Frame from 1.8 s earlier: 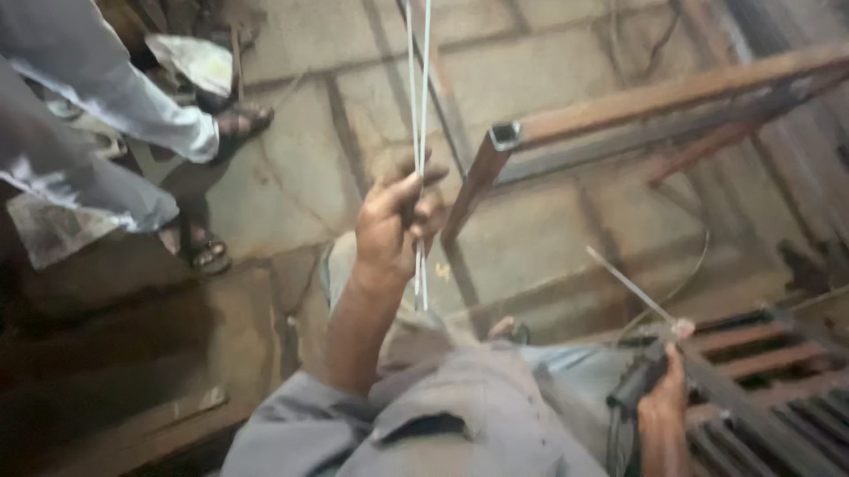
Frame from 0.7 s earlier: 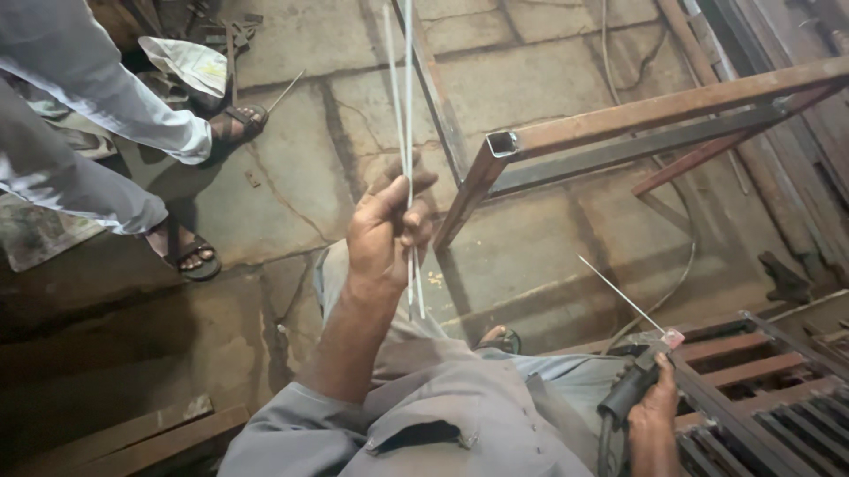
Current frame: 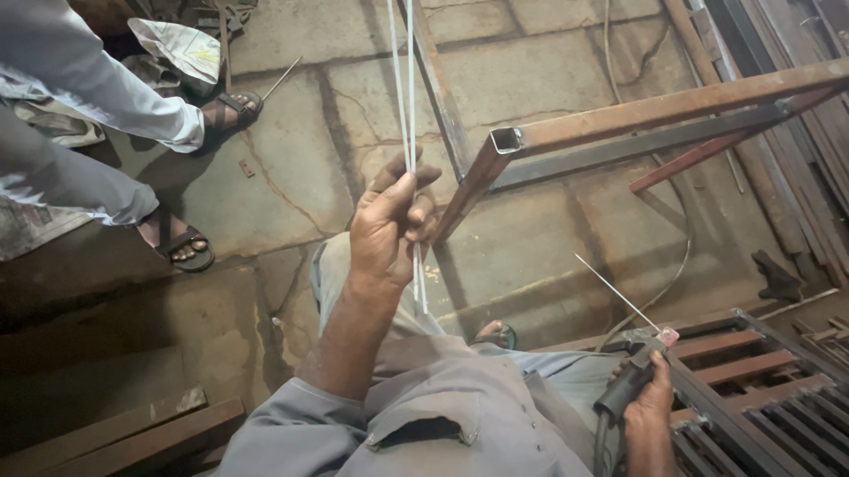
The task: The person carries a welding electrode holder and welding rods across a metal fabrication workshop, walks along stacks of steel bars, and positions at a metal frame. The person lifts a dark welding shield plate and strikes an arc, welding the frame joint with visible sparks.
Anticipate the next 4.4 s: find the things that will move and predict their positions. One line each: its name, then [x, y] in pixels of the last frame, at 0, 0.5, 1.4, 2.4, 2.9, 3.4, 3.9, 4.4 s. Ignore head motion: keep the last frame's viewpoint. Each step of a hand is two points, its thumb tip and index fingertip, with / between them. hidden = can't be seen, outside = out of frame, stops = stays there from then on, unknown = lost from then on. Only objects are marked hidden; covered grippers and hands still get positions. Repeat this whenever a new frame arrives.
bunch of welding rods: [411, 152] [409, 150] [402, 157] [400, 157] [396, 158] [399, 162] [391, 163] [408, 163]
welding electrode holder: [634, 374] [634, 368] [634, 366] [627, 373] [622, 376] [621, 376] [613, 380] [612, 378]
left hand: [402, 177]/[413, 152] [401, 178]/[410, 152] [399, 182]/[400, 155] [397, 185]/[400, 161] [391, 185]/[396, 161] [390, 188]/[398, 166] [385, 187]/[392, 164] [402, 176]/[410, 150]
right hand: [658, 351]/[635, 348] [657, 340]/[635, 339] [658, 344]/[636, 342] [648, 348]/[630, 349] [643, 349]/[627, 350] [640, 353]/[624, 351] [637, 353]/[619, 348] [634, 350]/[617, 347]

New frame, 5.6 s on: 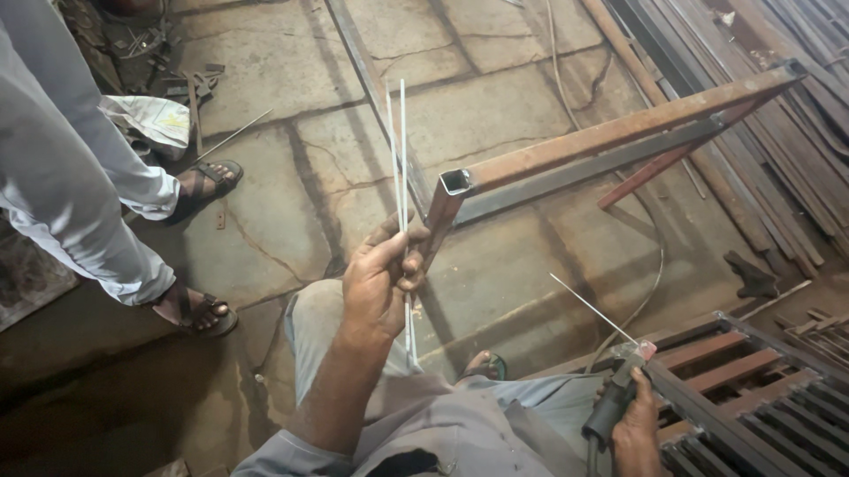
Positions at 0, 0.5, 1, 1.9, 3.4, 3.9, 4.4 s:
bunch of welding rods: [403, 223] [403, 219] [406, 220] [413, 208] [422, 207] [416, 206] [349, 227]
welding electrode holder: [617, 395] [618, 392] [622, 393] [632, 386] [648, 387] [646, 388] [650, 395]
left hand: [400, 237]/[407, 214] [399, 232]/[406, 211] [402, 233]/[408, 214] [406, 229]/[417, 207] [416, 225]/[428, 213] [411, 228]/[419, 204] [348, 235]/[349, 230]
right hand: [637, 366]/[619, 368] [639, 363]/[620, 368] [643, 362]/[624, 363] [651, 360]/[635, 357] [668, 362]/[650, 359] [670, 360]/[647, 360] [676, 373]/[649, 368]

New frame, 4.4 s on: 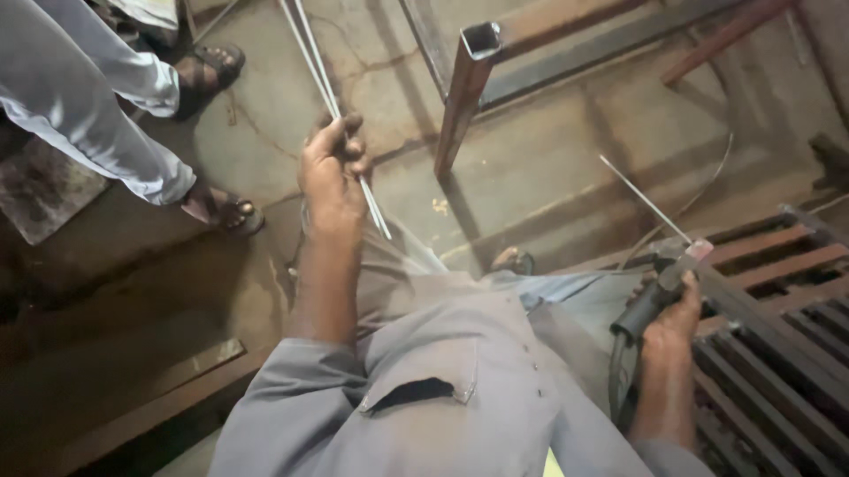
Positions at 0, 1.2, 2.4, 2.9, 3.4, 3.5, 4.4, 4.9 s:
bunch of welding rods: [334, 113] [357, 157] [346, 141] [358, 144] [360, 142] [360, 143] [368, 143] [369, 133]
welding electrode holder: [658, 291] [659, 290] [648, 288] [815, 283] outside outside [697, 315] [696, 301]
left hand: [333, 122]/[335, 116] [363, 155]/[359, 139] [351, 144]/[351, 125] [359, 140]/[358, 125] [363, 137]/[359, 122] [364, 138]/[362, 120] [373, 140]/[372, 121] [368, 130]/[369, 111]
right hand: [691, 271]/[661, 266] [691, 267]/[657, 261] [680, 263]/[656, 259] outside/[841, 259] outside outside [746, 310]/[715, 289] [756, 284]/[735, 270]

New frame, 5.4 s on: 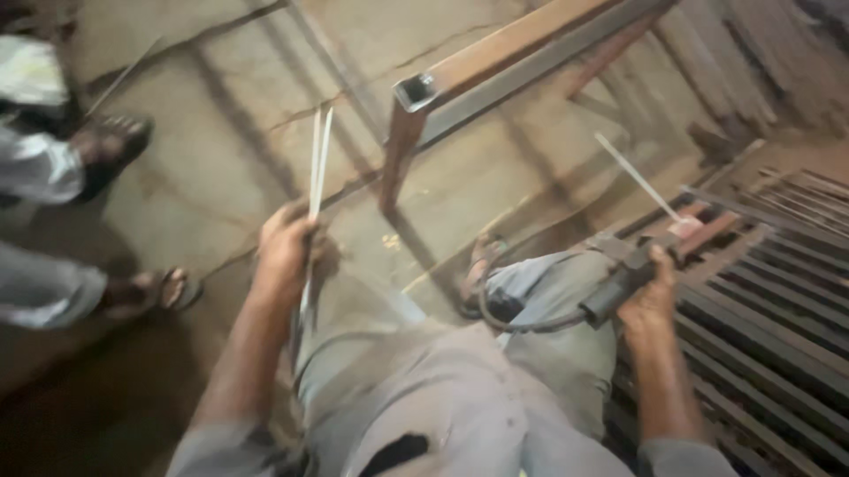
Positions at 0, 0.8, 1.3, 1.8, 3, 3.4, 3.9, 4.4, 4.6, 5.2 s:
bunch of welding rods: [314, 212] [269, 272] [328, 284] [205, 228] [701, 45] [840, 43] outside outside outside outside
welding electrode holder: [633, 272] [603, 233] [613, 273] [722, 267] outside outside outside outside outside outside
left hand: [313, 221]/[314, 200] [277, 296]/[281, 284] [327, 301]/[330, 291] [222, 245]/[214, 237] [706, 56]/[681, 51] outside/[821, 67] outside outside outside outside
right hand: [657, 248]/[638, 245] [621, 209]/[601, 217] [620, 244]/[599, 259] [739, 239]/[711, 243] outside outside outside outside outside outside

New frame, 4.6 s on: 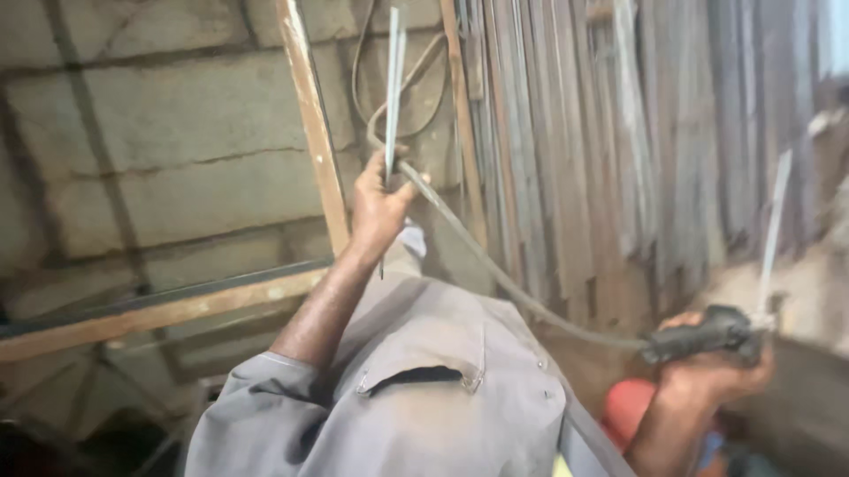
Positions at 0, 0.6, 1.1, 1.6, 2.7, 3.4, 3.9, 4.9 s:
bunch of welding rods: [390, 135] [323, 118] [309, 172] [308, 169] [316, 143] outside outside [272, 88]
welding electrode holder: [706, 338] [718, 65] outside outside outside outside outside outside
left hand: [424, 182]/[405, 155] [339, 141]/[335, 134] [311, 177]/[309, 183] [312, 178]/[312, 181] [318, 154]/[319, 157] outside outside [279, 89]/[275, 97]
right hand: [760, 346]/[723, 327] [758, 23]/[715, 30] outside outside outside outside [553, 4]/[562, 1] [512, 11]/[534, 11]

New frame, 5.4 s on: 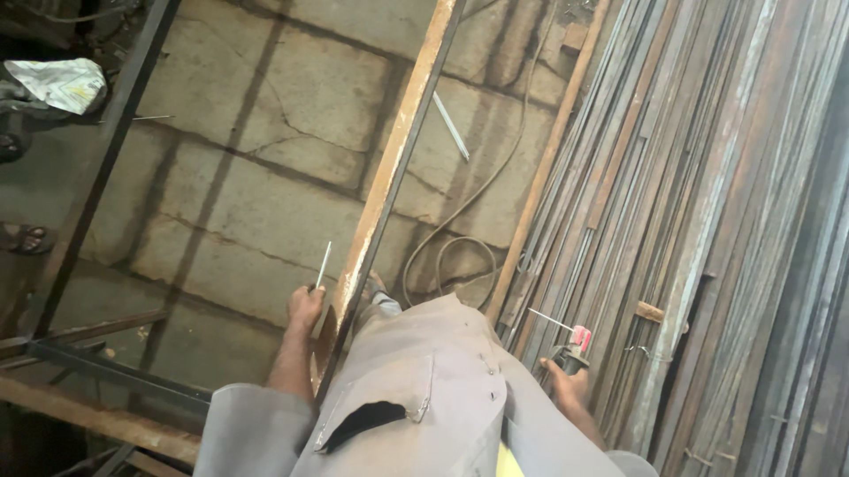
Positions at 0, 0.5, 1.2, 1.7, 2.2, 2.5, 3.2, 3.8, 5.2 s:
bunch of welding rods: [320, 278] [323, 273] [331, 267] [155, 212] [308, 234] [160, 230] [316, 288] [319, 291] [327, 272]
welding electrode holder: [572, 359] [565, 348] [575, 336] [568, 308] [535, 304] [546, 317] [519, 300] [526, 328] [536, 332]
left hand: [327, 277]/[316, 275] [326, 278]/[319, 270] [330, 278]/[331, 271] [186, 221]/[169, 220] [296, 241]/[299, 232] [185, 228]/[180, 232] [317, 293]/[316, 289] [322, 299]/[318, 289] [331, 269]/[324, 277]
right hand: [540, 358]/[559, 359] [537, 353]/[560, 353] [549, 345]/[573, 343] [539, 315]/[562, 317] [511, 314]/[535, 314] [519, 321]/[545, 321] [494, 309]/[525, 303] [499, 334]/[528, 332] [508, 334]/[535, 335]

